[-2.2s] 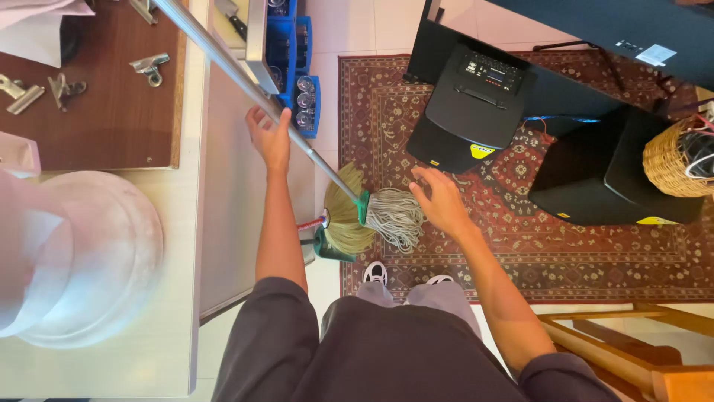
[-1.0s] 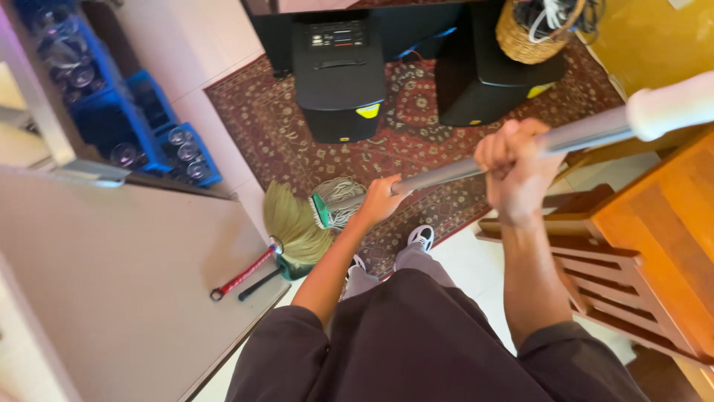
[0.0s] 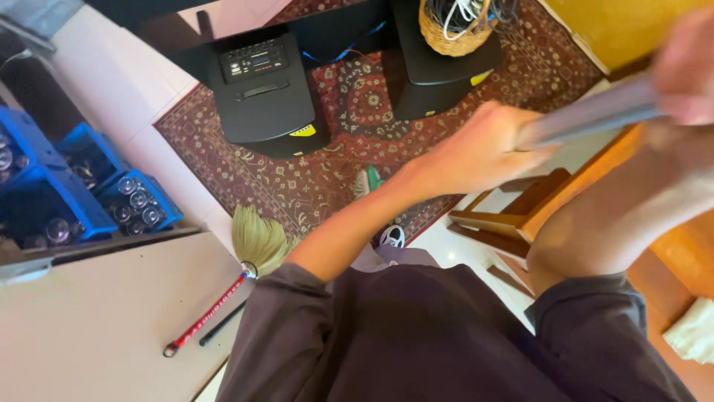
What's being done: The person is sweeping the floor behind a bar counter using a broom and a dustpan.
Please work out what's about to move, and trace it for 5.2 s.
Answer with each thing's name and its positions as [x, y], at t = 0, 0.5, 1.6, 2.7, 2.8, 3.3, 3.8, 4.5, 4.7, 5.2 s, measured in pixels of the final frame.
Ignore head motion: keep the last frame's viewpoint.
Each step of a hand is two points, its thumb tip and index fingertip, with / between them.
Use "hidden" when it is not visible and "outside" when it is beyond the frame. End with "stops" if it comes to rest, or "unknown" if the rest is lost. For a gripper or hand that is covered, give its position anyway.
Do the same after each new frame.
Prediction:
string mop with grey handle: [524, 136] [629, 127] outside outside outside outside outside outside outside [483, 30]
left hand: [551, 151]/[555, 142] [676, 154]/[620, 160] outside outside outside outside outside outside outside outside
right hand: outside/[654, 25] outside outside outside outside outside outside outside outside outside

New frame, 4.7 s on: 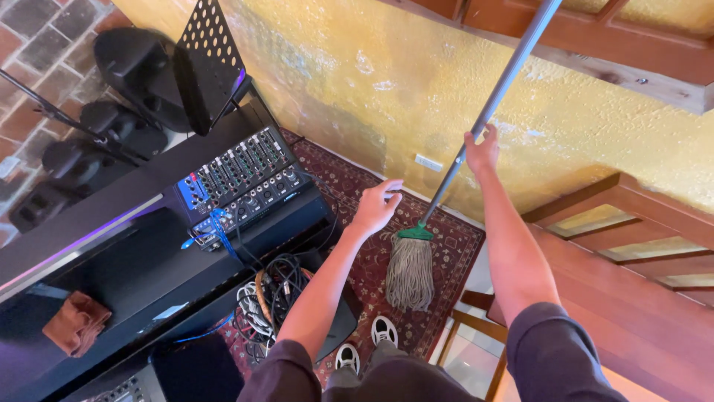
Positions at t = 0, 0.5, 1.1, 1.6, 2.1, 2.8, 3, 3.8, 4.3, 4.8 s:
string mop with grey handle: [453, 170] [435, 144] stops
left hand: [400, 196]/[401, 180] [363, 301]/[358, 283] outside outside outside outside outside outside outside outside
right hand: [465, 134]/[486, 124] [396, 286]/[400, 265] outside outside outside outside outside outside outside outside

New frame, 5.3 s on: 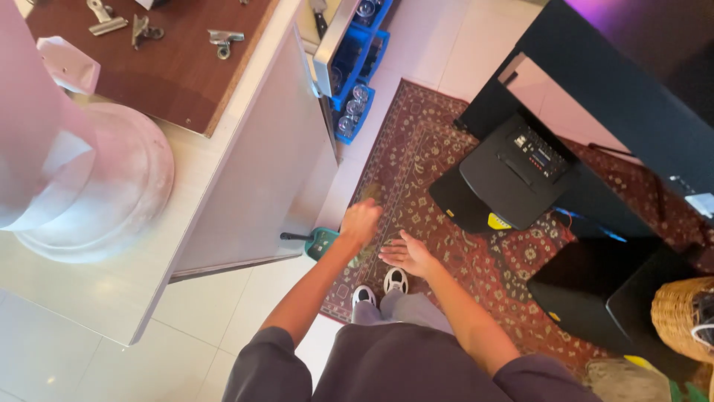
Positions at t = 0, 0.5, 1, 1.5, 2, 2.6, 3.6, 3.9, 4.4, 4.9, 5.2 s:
grass broom with red handle: [368, 207] [399, 229] [369, 202] [359, 187] [349, 185] [361, 169] [412, 88] [448, 35] outside outside outside
green dustpan with black handle: [319, 242] [319, 242] [319, 242] [319, 242] [307, 248] [309, 240] [378, 133] [414, 64] outside outside outside
left hand: [372, 227]/[375, 217] [398, 278]/[400, 261] [283, 263]/[286, 252] [275, 261]/[278, 255] [277, 259]/[280, 249] [285, 249]/[282, 246] [339, 153]/[329, 153] [375, 89]/[367, 90] outside outside outside
right hand: [401, 230]/[390, 241] [407, 241]/[406, 243] [381, 239]/[382, 243] [363, 225]/[365, 229] [355, 220]/[357, 224] [367, 208]/[366, 213] [415, 148]/[416, 148] [443, 98]/[445, 97] outside outside outside

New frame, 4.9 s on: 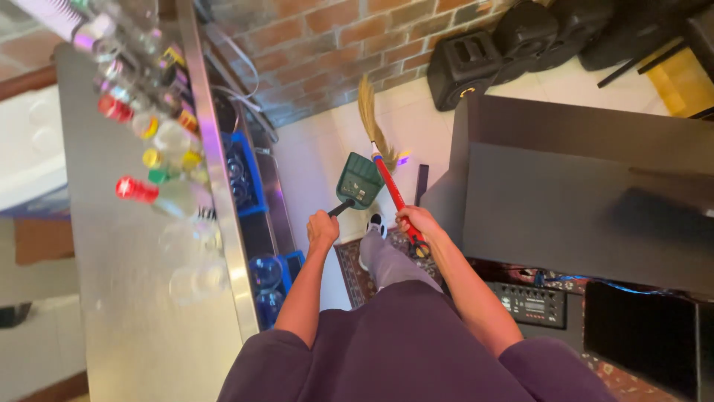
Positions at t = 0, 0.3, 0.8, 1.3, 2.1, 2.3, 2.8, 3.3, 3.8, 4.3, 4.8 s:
grass broom with red handle: [377, 154] [380, 93] [392, 34] [396, 15] [398, 23] [403, 25] [420, 14] [437, 22] outside outside outside
green dustpan with black handle: [358, 184] [360, 127] [361, 62] [348, 40] [343, 46] [348, 50] [357, 56] [378, 61] [438, 42] [499, 37] [530, 50]
left hand: [334, 217]/[327, 221] [333, 147]/[325, 151] [332, 73]/[326, 77] [321, 47]/[316, 50] [321, 53]/[315, 59] [324, 57]/[318, 62] [331, 65]/[326, 71] [354, 62]/[348, 68] [409, 39]/[401, 42] [472, 26]/[462, 28] [506, 37]/[496, 39]
right hand: [397, 214]/[398, 212] [392, 151]/[394, 151] [399, 88]/[400, 88] [400, 62]/[401, 64] [400, 58]/[400, 60] [402, 61]/[403, 63] [416, 48]/[415, 52] [427, 47]/[426, 51] [488, 13]/[486, 17] [543, 25]/[542, 29] [585, 30]/[583, 33]

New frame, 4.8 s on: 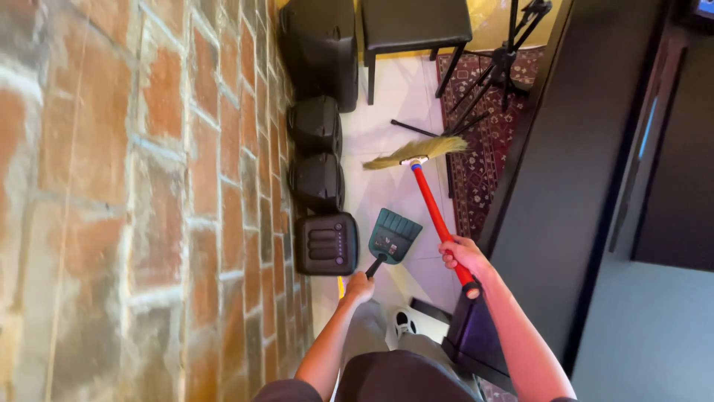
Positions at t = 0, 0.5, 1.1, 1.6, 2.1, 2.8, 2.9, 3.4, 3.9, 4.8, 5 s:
grass broom with red handle: [415, 163] [418, 145] [412, 141] [409, 145] [399, 151] [357, 172] [355, 171] [352, 169] [350, 145] [378, 172] [378, 172]
green dustpan with black handle: [392, 238] [386, 200] [379, 197] [377, 189] [373, 194] stops
black tripod microphone stand: [499, 67] [499, 67] [499, 67] [499, 67] [499, 67] [499, 67] [499, 67] [499, 67] [499, 67] [493, 93] [499, 94]
left hand: [373, 277]/[364, 280] [368, 219]/[361, 224] [362, 197]/[356, 204] [368, 183]/[363, 192] [369, 186]/[364, 197] [355, 154]/[339, 134] [350, 152]/[336, 134] [319, 157]/[300, 156] [320, 139]/[300, 135] outside outside
right hand: [440, 246]/[440, 244] [432, 193]/[433, 194] [421, 164]/[422, 166] [426, 147]/[429, 150] [415, 134]/[416, 138] [341, 151]/[340, 156] [337, 146]/[336, 150] [373, 154]/[370, 156] [444, 121]/[438, 123] [559, 44]/[557, 34] [566, 44]/[565, 35]

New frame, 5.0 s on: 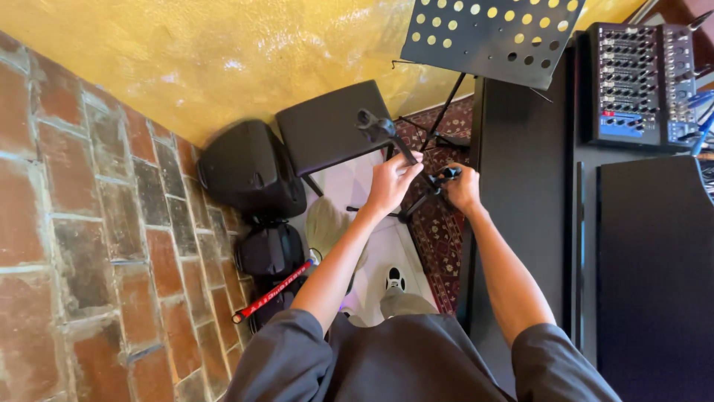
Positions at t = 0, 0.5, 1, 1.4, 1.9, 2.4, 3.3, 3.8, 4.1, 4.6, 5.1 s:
grass broom with red handle: [315, 255] [315, 255] [315, 255] [315, 255] [315, 255] [315, 255] [293, 222] [280, 235] [296, 253] [309, 222] [339, 197]
green dustpan with black handle: [325, 275] [325, 275] [325, 275] [325, 275] [325, 275] [325, 275] [325, 275] [325, 275] [325, 275] [306, 272] [313, 286]
black tripod microphone stand: [431, 182] [444, 175] [452, 177] [443, 178] stops
left hand: [420, 167]/[418, 157] [435, 160]/[434, 151] [446, 163]/[444, 154] [426, 171]/[423, 158] [343, 218]/[340, 203] [254, 254]/[250, 243] [224, 244]/[216, 239] [222, 238]/[224, 233] [252, 266]/[251, 260] [259, 280]/[251, 270] [278, 297]/[270, 286]
right hand: [446, 181]/[444, 172] [463, 171]/[457, 162] [468, 171]/[464, 161] [447, 190]/[465, 178] [362, 235]/[377, 213] [293, 247]/[302, 225] [247, 224]/[254, 215] [251, 237]/[254, 242] [282, 264]/[280, 268] [306, 249]/[309, 246] [325, 228]/[327, 223]

